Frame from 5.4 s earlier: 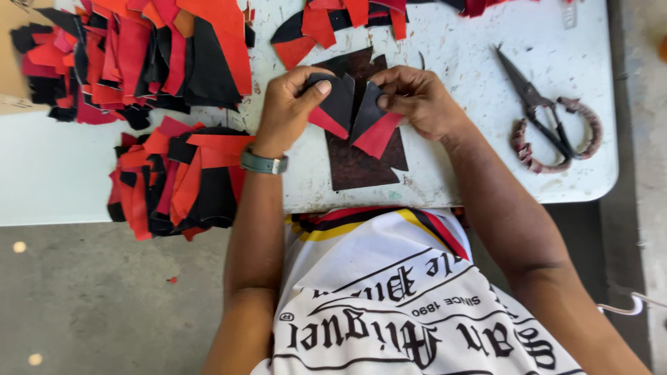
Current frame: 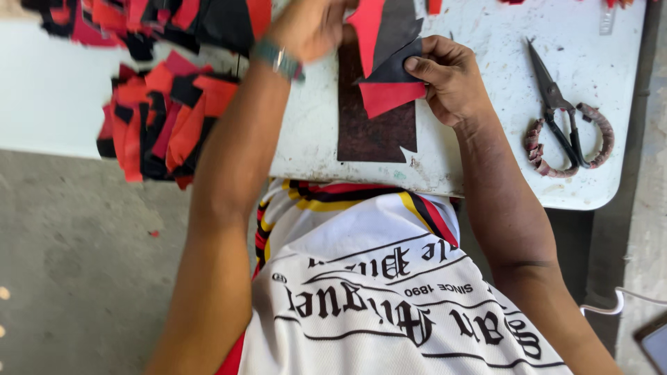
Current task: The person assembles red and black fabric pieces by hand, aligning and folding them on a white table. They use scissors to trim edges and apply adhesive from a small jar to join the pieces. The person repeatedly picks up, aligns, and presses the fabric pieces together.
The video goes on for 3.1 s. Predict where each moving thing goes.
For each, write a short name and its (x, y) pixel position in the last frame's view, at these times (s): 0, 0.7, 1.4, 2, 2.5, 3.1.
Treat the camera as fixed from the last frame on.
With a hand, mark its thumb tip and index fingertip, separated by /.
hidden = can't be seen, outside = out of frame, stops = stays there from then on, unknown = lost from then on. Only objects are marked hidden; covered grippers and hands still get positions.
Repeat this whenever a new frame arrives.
black fabric piece with a tapered red patch: (384, 27) (386, 43) (372, 33) (400, 75) (433, 84) (437, 91)
black fabric piece with a broad red band: (394, 80) (405, 87) (427, 60) (447, 104) (487, 96) (473, 116)
left hand: outside (393, 76)/(394, 57) (384, 62)/(382, 52) (399, 110)/(404, 84) (410, 88)/(402, 35) (426, 117)/(440, 49)
right hand: (408, 63)/(407, 53) (411, 67)/(416, 51) (424, 67)/(415, 55) (459, 113)/(437, 78) (494, 103)/(483, 74) (565, 125)/(608, 95)

